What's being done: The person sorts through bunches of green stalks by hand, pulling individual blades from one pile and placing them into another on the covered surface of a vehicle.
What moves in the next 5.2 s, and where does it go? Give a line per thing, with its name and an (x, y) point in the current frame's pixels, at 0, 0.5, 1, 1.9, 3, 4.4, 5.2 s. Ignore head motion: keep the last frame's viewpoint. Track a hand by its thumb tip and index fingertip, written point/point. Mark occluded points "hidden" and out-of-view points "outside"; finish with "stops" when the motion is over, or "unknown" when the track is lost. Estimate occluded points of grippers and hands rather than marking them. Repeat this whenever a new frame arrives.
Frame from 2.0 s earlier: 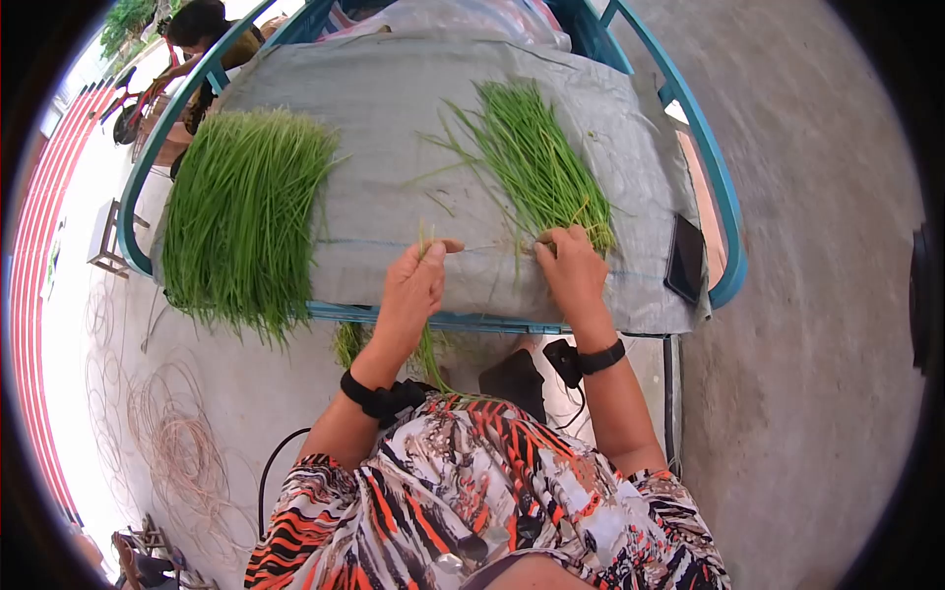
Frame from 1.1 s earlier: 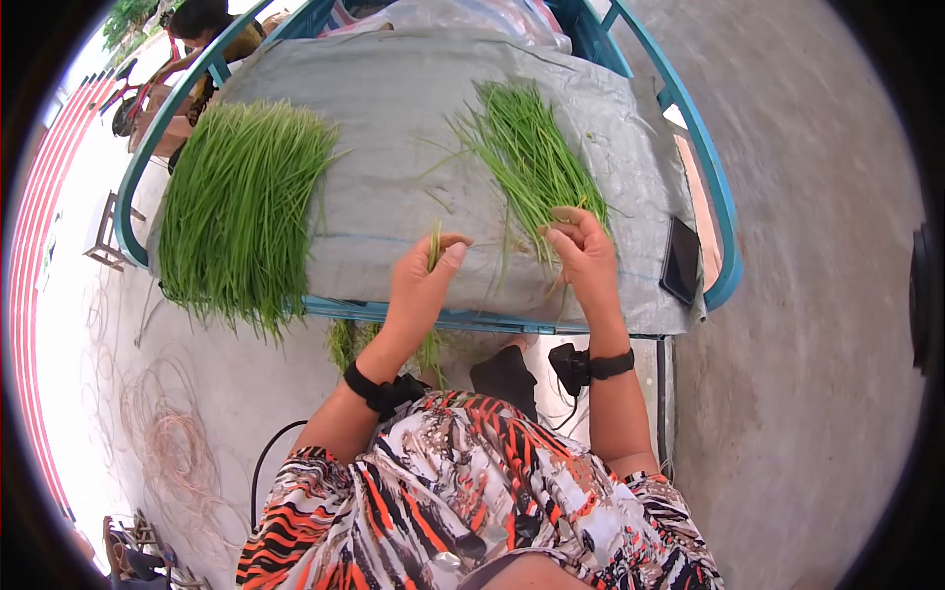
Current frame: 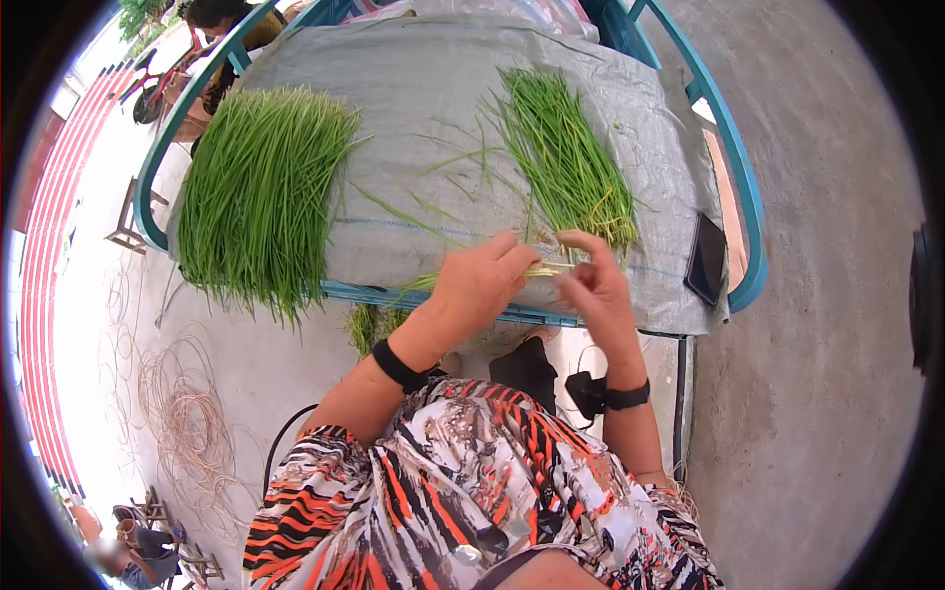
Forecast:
small bunch of green stalks: (465, 277) (463, 288) (390, 248) (398, 262) (502, 271) (489, 281) (486, 293)
left hand: (517, 277)/(531, 259) (483, 246)/(491, 245) (319, 177)/(332, 178) (350, 172)/(367, 173) (538, 216)/(533, 230) (510, 205)/(514, 215) (510, 222)/(511, 235)
right hand: (563, 275)/(565, 247) (499, 275)/(488, 269) (540, 308)/(533, 324) (574, 279)/(579, 273) (562, 257)/(566, 255) (543, 314)/(547, 303) (542, 317)/(540, 305)

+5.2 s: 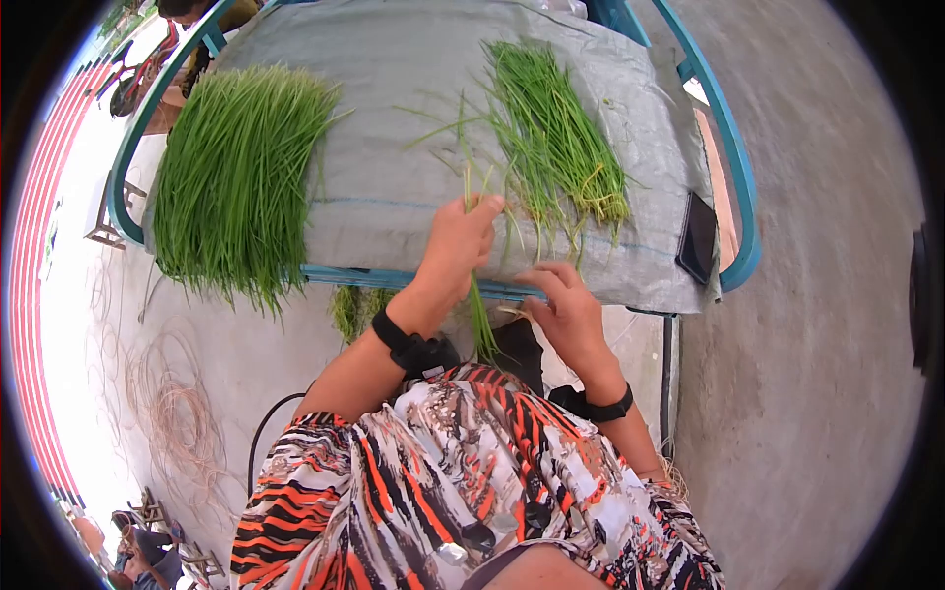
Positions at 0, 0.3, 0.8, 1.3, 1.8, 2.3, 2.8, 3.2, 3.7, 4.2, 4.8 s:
small bunch of green stalks: (474, 273) (489, 291) (473, 260) (406, 225) (393, 222) (401, 227) (398, 233) (401, 237) (409, 233) (452, 269) (428, 280)
left hand: (499, 199)/(500, 212) (515, 215)/(513, 230) (526, 206)/(527, 197) (372, 141)/(385, 147) (325, 153)/(336, 155) (342, 152)/(354, 156) (352, 150)/(367, 154) (371, 150)/(376, 154) (440, 175)/(435, 177) (528, 245)/(526, 234) (490, 271)/(490, 259)
right hand: (533, 297)/(530, 285) (531, 242)/(530, 215) (520, 223)/(531, 200) (525, 253)/(519, 254) (536, 277)/(530, 278) (532, 307)/(525, 301) (537, 256)/(548, 261) (581, 271)/(572, 276) (568, 268)/(560, 266) (546, 280)/(538, 278) (579, 273)/(576, 253)

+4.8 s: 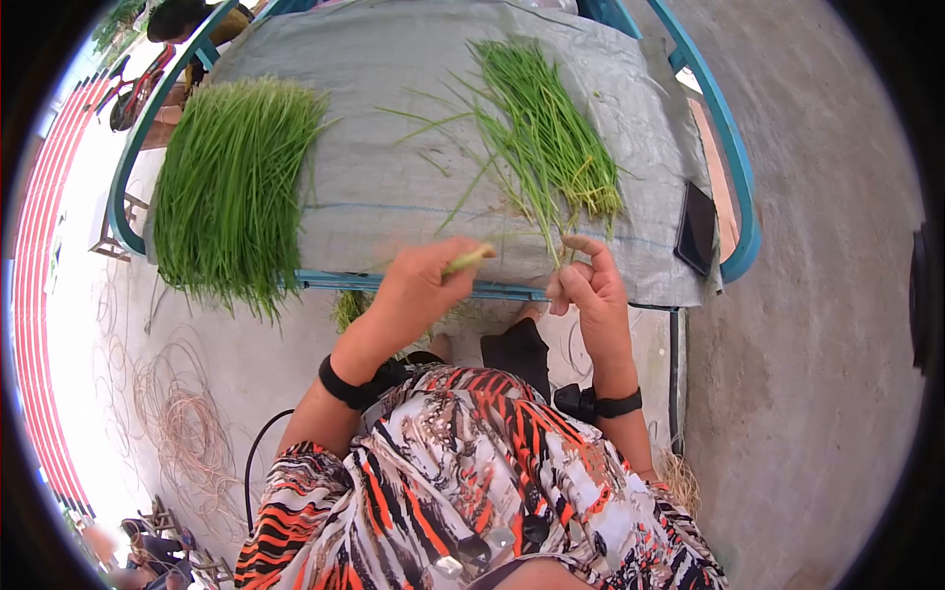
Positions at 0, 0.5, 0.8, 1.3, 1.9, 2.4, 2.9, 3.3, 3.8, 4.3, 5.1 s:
small bunch of green stalks: (413, 280) (456, 299) (463, 301) (367, 248) (352, 244) (307, 268) (340, 263) (394, 267) (351, 260) (374, 265) (377, 251)
left hand: (475, 269)/(475, 257) (525, 294)/(545, 266) (532, 301)/(558, 280) (320, 161)/(332, 165) (289, 167)/(300, 167) (228, 188)/(236, 186) (273, 179)/(282, 179) (354, 170)/(372, 169) (275, 185)/(295, 170) (322, 187)/(339, 180) (307, 192)/(319, 187)
right hand: (567, 267)/(564, 247) (564, 285)/(562, 268) (553, 292)/(565, 236) (516, 293)/(509, 301) (555, 298)/(548, 312) (489, 288)/(486, 290) (541, 231)/(512, 227) (486, 245)/(467, 265) (600, 300)/(586, 311) (578, 266)/(560, 271) (534, 346)/(542, 356)

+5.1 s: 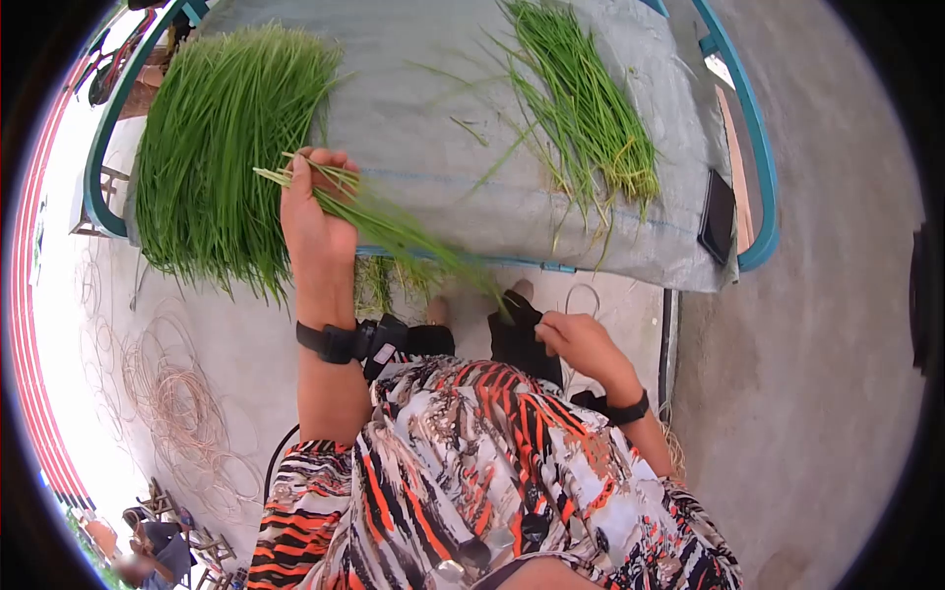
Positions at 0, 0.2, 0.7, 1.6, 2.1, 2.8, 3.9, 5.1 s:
small bunch of green stalks: (376, 221) (389, 218) (384, 230) (463, 234) (448, 219) (387, 200) (412, 203) (502, 260)
left hand: (297, 156)/(311, 149) (325, 145)/(343, 141) (374, 146)/(382, 152) (531, 220)/(533, 203) (521, 190)/(520, 187) (314, 109)/(332, 104) (405, 116)/(425, 116) (559, 233)/(549, 251)
right hand: (542, 326)/(548, 336) (573, 287)/(574, 277) (576, 196)/(583, 192) (563, 221)/(572, 202) (577, 211)/(585, 181) (563, 276)/(551, 287) (559, 257)/(554, 244) (549, 358)/(542, 350)

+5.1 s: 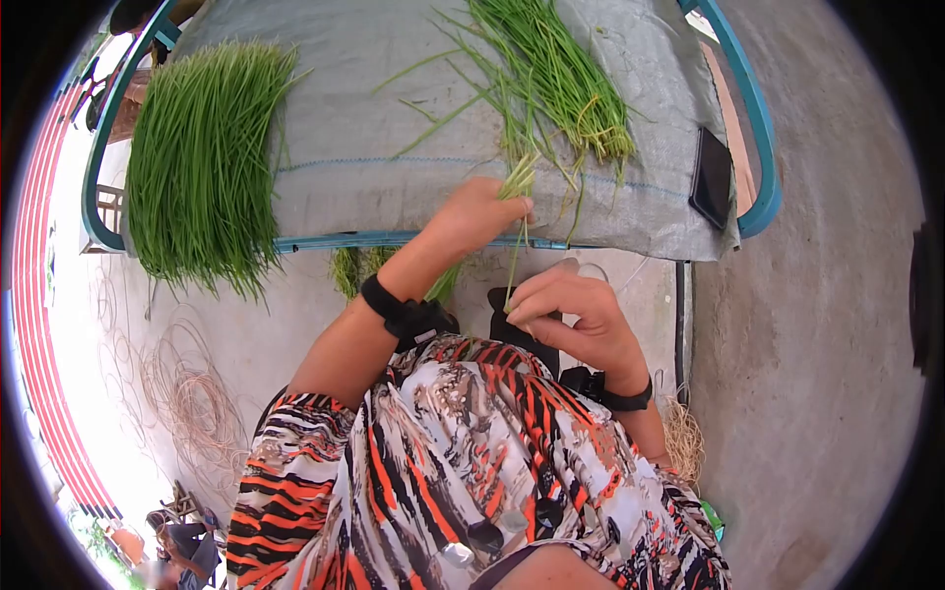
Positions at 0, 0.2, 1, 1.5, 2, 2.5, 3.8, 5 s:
small bunch of green stalks: (475, 236) (482, 229) (476, 222) (485, 222) (485, 220) (487, 214) (487, 224) (492, 230)
left hand: (531, 203)/(523, 223) (533, 189)/(533, 208) (524, 165)/(531, 187) (534, 166)/(540, 187) (529, 160)/(541, 182) (526, 150)/(554, 161) (543, 162)/(539, 192) (527, 161)/(526, 206)
right hand: (530, 330)/(520, 320) (520, 336)/(510, 328) (522, 280)/(512, 274) (550, 222)/(534, 244) (539, 219)/(543, 181) (567, 180)/(568, 154) (553, 155)/(555, 130) (557, 145)/(532, 134)

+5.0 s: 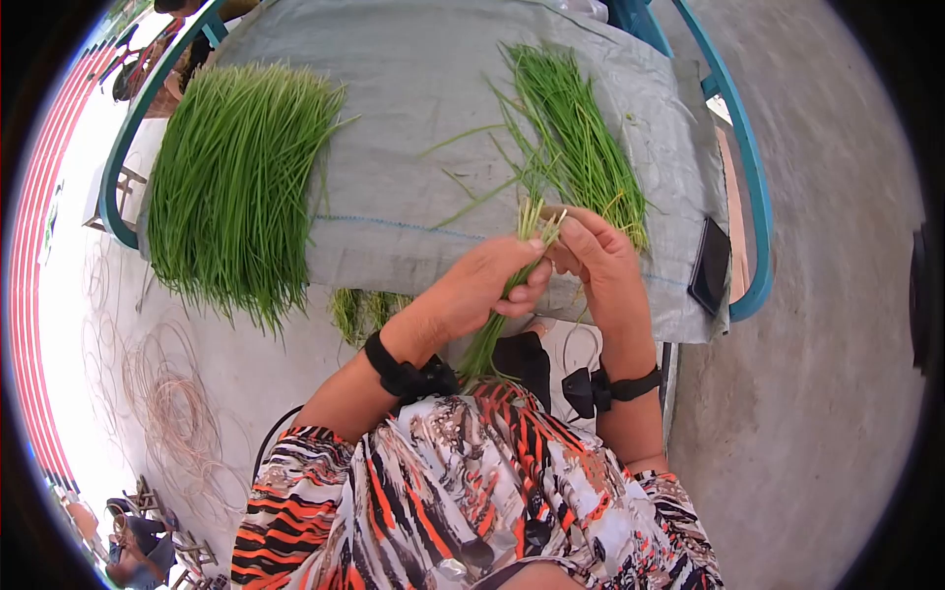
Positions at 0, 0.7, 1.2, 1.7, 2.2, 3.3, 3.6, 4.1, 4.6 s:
small bunch of green stalks: (505, 295) (510, 305) (499, 271) (354, 225) (438, 255) (516, 301) (507, 296) (503, 271) (444, 254)
left hand: (540, 241)/(535, 277) (544, 255)/(548, 297) (496, 187)/(513, 217) (270, 141)/(288, 140) (475, 208)/(499, 218) (567, 310)/(583, 294) (560, 302)/(576, 285) (540, 248)/(551, 261) (414, 160)/(433, 165)
right hand: (566, 229)/(546, 217) (556, 240)/(553, 249) (482, 308)/(475, 321) (581, 316)/(579, 328) (588, 268)/(595, 265) (640, 309)/(645, 304) (666, 308)/(668, 286) (645, 285)/(629, 266) (551, 308)/(532, 323)

